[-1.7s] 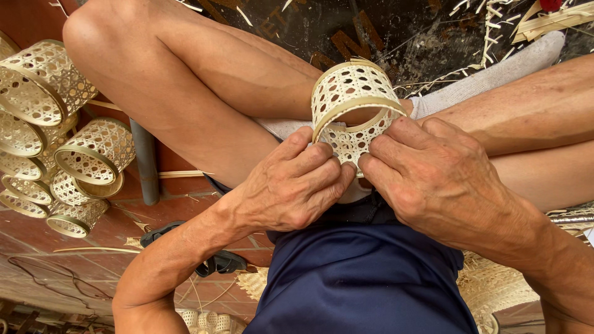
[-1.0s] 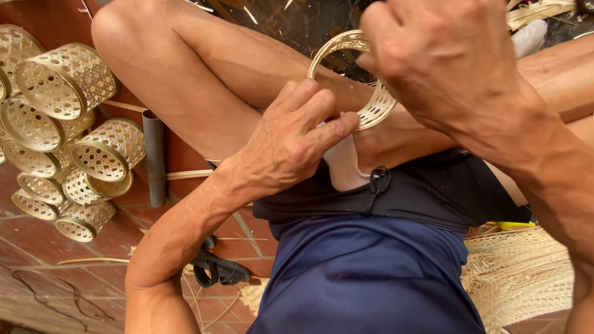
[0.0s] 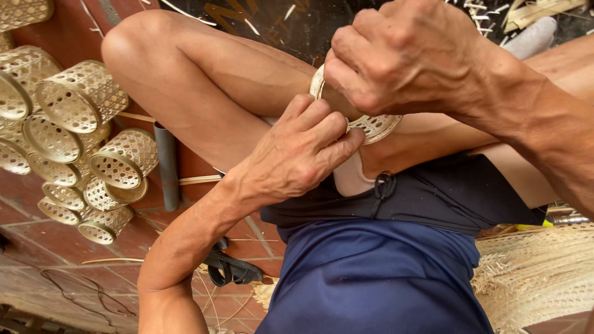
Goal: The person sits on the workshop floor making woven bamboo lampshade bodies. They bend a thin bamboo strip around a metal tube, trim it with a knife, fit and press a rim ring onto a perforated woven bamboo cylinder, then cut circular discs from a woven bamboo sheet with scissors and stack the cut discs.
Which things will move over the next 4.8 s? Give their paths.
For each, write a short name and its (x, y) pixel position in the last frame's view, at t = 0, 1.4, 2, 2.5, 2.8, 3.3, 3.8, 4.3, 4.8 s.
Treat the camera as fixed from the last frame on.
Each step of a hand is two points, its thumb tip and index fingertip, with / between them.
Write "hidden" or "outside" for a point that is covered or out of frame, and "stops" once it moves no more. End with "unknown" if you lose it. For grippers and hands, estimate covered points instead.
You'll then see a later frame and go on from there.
perforated woven bamboo cylinder with rim rings: (357, 107) (356, 110) (356, 109) (356, 112) (355, 114) (355, 112) (356, 118) (355, 119) (354, 113)
left hand: (343, 158)/(360, 133) (335, 179)/(347, 148) (336, 169)/(349, 147) (336, 172)/(347, 147) (335, 175)/(347, 149) (338, 165)/(342, 152) (337, 170)/(339, 164) (334, 180)/(336, 169) (345, 177)/(355, 149)
right hand: (351, 64)/(359, 54) (386, 166)/(385, 158) (386, 174)/(373, 156) (381, 167)/(378, 157) (393, 177)/(378, 163) (378, 167)/(376, 156) (384, 169)/(377, 153) (381, 175)/(374, 157) (386, 173)/(373, 154)

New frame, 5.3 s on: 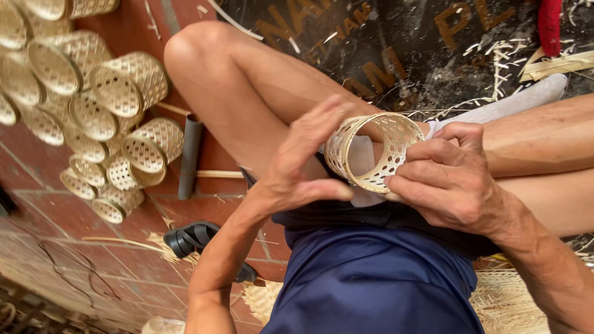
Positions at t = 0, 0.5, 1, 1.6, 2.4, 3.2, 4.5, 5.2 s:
perforated woven bamboo cylinder with rim rings: (376, 151) (377, 160) (367, 168) (380, 216) (395, 186) (409, 46) (420, 50) (421, 54)
left hand: (354, 185)/(344, 107) (360, 196)/(369, 128) (359, 213)/(340, 138) (355, 193)/(361, 172) (357, 169)/(366, 146) (370, 30)/outside (379, 54)/(386, 25) (387, 50)/(392, 21)
right hand: (391, 193)/(388, 180) (376, 202)/(378, 191) (400, 229)/(411, 186) (383, 192)/(404, 186) (450, 155)/(445, 142) (452, 23)/(455, 22) (390, 45)/(390, 56) (387, 40)/(389, 46)

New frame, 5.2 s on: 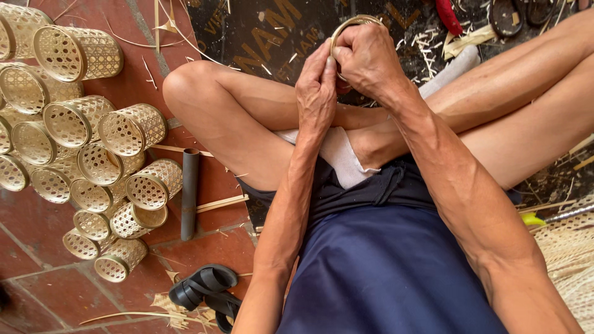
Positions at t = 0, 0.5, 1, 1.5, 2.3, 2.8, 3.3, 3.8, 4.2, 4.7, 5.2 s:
perforated woven bamboo cylinder with rim rings: (357, 48) (356, 55) (354, 52) (353, 56) (351, 110) (345, 109) (342, 111) (341, 119) (335, 120) (331, 113) (327, 120)
left hand: (333, 54)/(331, 33) (339, 58)/(328, 25) (338, 62)/(327, 33) (343, 74)/(324, 41) (332, 159)/(343, 145) (333, 155)/(337, 139) (335, 160)/(343, 136) (341, 169)/(348, 146) (330, 169)/(335, 151) (325, 163)/(329, 142) (328, 170)/(329, 151)
right hand: (328, 40)/(332, 46) (331, 39)/(328, 40) (329, 45)/(328, 46) (331, 52)/(335, 62) (365, 155)/(367, 148) (365, 151)/(354, 147) (368, 151)/(360, 143) (384, 160)/(373, 152) (383, 158)/(361, 143) (388, 133)/(373, 95) (357, 129)/(356, 100)

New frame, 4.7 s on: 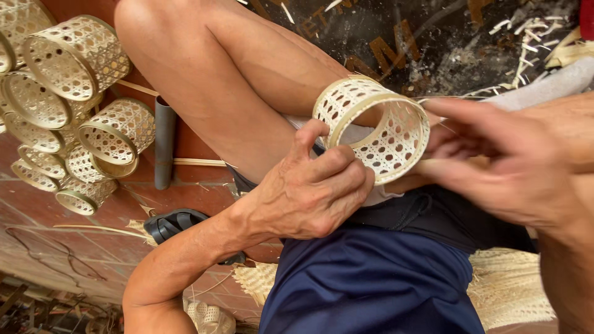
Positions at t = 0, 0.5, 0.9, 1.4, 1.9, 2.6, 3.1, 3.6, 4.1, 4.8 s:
perforated woven bamboo cylinder with rim rings: (371, 128) (361, 130) (356, 135) (346, 136) (342, 137) (341, 137) (340, 135) (338, 135) (343, 129) (353, 133)
left hand: (345, 194)/(358, 171) (346, 202)/(353, 181) (324, 205)/(340, 180) (323, 200)/(334, 178) (324, 200)/(336, 175) (326, 188)/(333, 177) (324, 198)/(340, 172) (327, 193)/(340, 169) (321, 185)/(340, 169) (310, 159)/(309, 131)
right hand: (435, 169)/(436, 110) (396, 151)/(408, 109) (398, 195)/(386, 169) (381, 181)/(385, 171) (379, 187)/(381, 172) (373, 179)/(384, 176) (386, 192)/(381, 176) (381, 187)/(384, 177) (385, 184)/(368, 166) (347, 186)/(334, 172)

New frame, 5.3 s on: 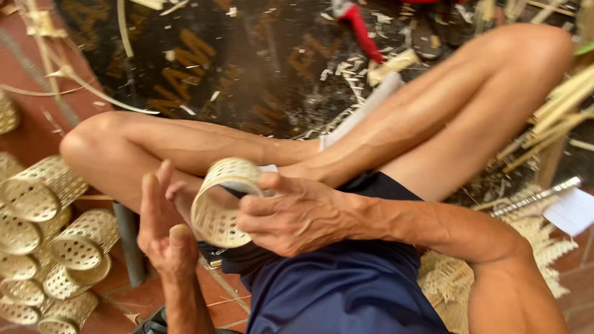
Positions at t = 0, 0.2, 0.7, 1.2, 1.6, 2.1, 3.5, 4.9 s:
perforated woven bamboo cylinder with rim rings: (229, 201) (242, 196) (242, 209) (244, 210) (251, 101) (279, 85) outside outside
left hand: (183, 223)/(153, 180) (222, 196)/(203, 169) (239, 200)/(222, 173) (222, 208)/(223, 180) (239, 108)/(225, 85) (256, 103)/(250, 104) (279, 116)/(275, 112) (265, 129)/(257, 122)
right hand: (268, 231)/(264, 223) (281, 206)/(264, 193) (253, 177)/(245, 169) (262, 174)/(266, 172) (248, 72)/(248, 57) (278, 51)/(281, 41) (478, 47)/(484, 52) (404, 135)/(414, 123)

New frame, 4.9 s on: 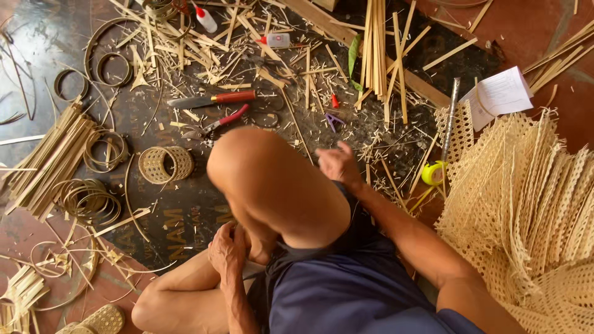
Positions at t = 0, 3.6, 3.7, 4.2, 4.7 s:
round woven bamboo disc: hidden hidden hidden outside (196, 192)
left hand: (238, 225)/(234, 225) (244, 237)/(241, 238) (244, 233)/(241, 234) (246, 218)/(244, 217) outside
right hand: (316, 159)/(315, 149) outside outside outside (190, 179)/(180, 182)

